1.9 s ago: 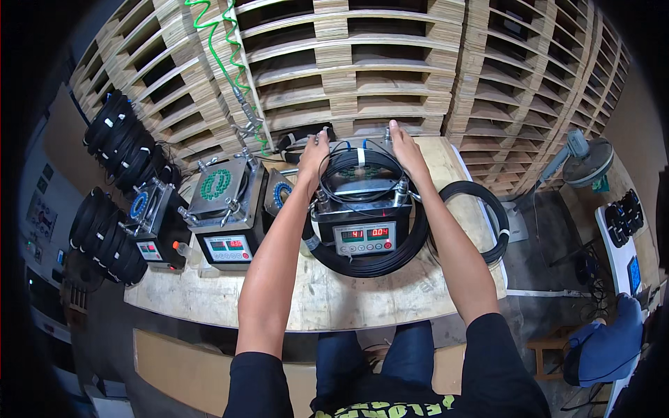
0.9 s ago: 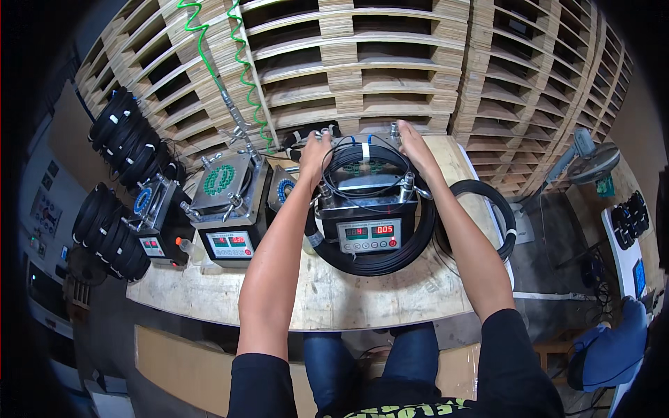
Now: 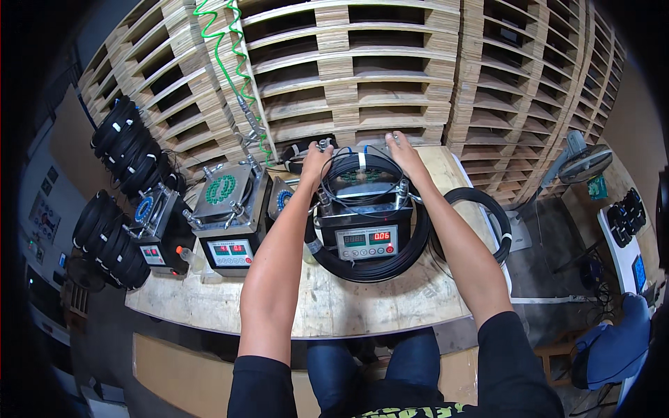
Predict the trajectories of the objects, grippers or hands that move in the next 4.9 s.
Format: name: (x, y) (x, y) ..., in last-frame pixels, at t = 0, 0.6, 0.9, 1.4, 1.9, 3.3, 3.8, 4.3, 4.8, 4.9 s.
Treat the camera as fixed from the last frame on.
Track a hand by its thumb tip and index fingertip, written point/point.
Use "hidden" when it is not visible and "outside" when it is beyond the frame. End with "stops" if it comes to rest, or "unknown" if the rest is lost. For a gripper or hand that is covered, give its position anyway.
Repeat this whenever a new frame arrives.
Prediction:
left hand: (332, 148)/(314, 141) (332, 144)/(315, 145) (334, 143)/(315, 145) (332, 143)/(318, 147) stops
right hand: (385, 135)/(396, 131) (390, 133)/(397, 130) (387, 134)/(398, 131) (391, 132)/(397, 129) (390, 134)/(398, 130) (391, 141)/(396, 137) (395, 138)/(402, 138) (393, 139)/(399, 135) (394, 141)/(399, 132) (400, 140)/(404, 129)

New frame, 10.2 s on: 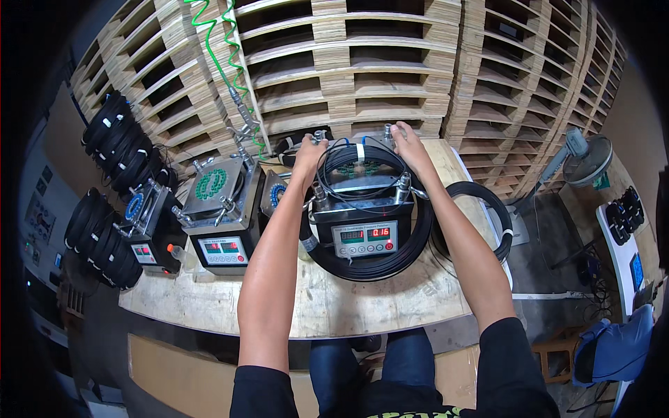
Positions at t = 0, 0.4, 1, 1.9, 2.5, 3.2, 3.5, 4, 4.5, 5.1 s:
left hand: (326, 140)/(308, 136) (330, 137)/(311, 137) (330, 141)/(315, 140) (331, 138)/(315, 140) (323, 130)/(319, 142) (306, 124)/(316, 144) (300, 125)/(311, 141) (297, 129)/(311, 147) (304, 124)/(309, 137) (294, 128)/(309, 140)
right hand: (393, 125)/(396, 125) (394, 127)/(393, 125) (392, 128)/(394, 123) (400, 125)/(400, 118) (395, 125)/(394, 128) (408, 119)/(401, 124) (410, 119)/(402, 122) (404, 121)/(399, 125) (411, 118)/(409, 118) (416, 118)/(411, 119)

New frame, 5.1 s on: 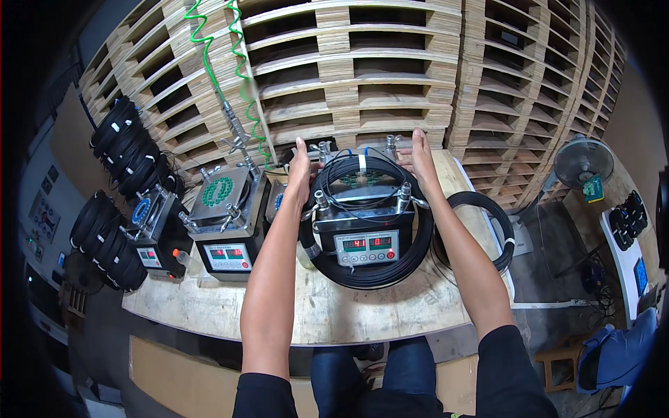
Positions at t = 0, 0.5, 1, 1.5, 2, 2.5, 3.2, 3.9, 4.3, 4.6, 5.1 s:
left hand: (298, 139)/(313, 151) (298, 141)/(309, 153) (301, 140)/(313, 152) (309, 140)/(304, 146) (314, 138)/(314, 149) (314, 139)/(316, 149) (312, 141)/(305, 147) (314, 141)/(303, 149) (315, 140)/(305, 150) (318, 140)/(307, 149) (322, 139)/(307, 148)
right hand: (417, 129)/(412, 130) (406, 134)/(401, 131) (401, 135)/(400, 134) (397, 139)/(397, 136) (401, 137)/(402, 132) (398, 135)/(399, 135) (403, 132)/(398, 137) (400, 134)/(397, 135) (400, 133)/(400, 135) (397, 136)/(402, 135) (396, 137)/(400, 136)

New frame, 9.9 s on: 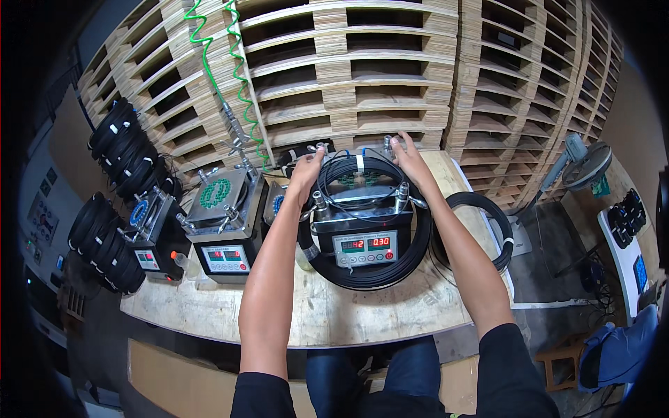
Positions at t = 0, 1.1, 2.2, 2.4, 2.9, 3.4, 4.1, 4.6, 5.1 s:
left hand: (319, 148)/(316, 159) (316, 151)/(314, 157) (322, 157)/(312, 154) (322, 152)/(317, 153) (319, 142)/(319, 150) (313, 141)/(315, 147) (307, 149)/(316, 149) (307, 212)/(297, 214) (333, 226)/(329, 226)
right hand: (391, 139)/(398, 133) (396, 136)/(392, 141) (382, 145)/(368, 131) (396, 141)/(392, 116) (405, 152)/(403, 140) (401, 149)/(397, 144) (408, 149)/(405, 146) (405, 145)/(401, 145) (403, 147)/(398, 146)

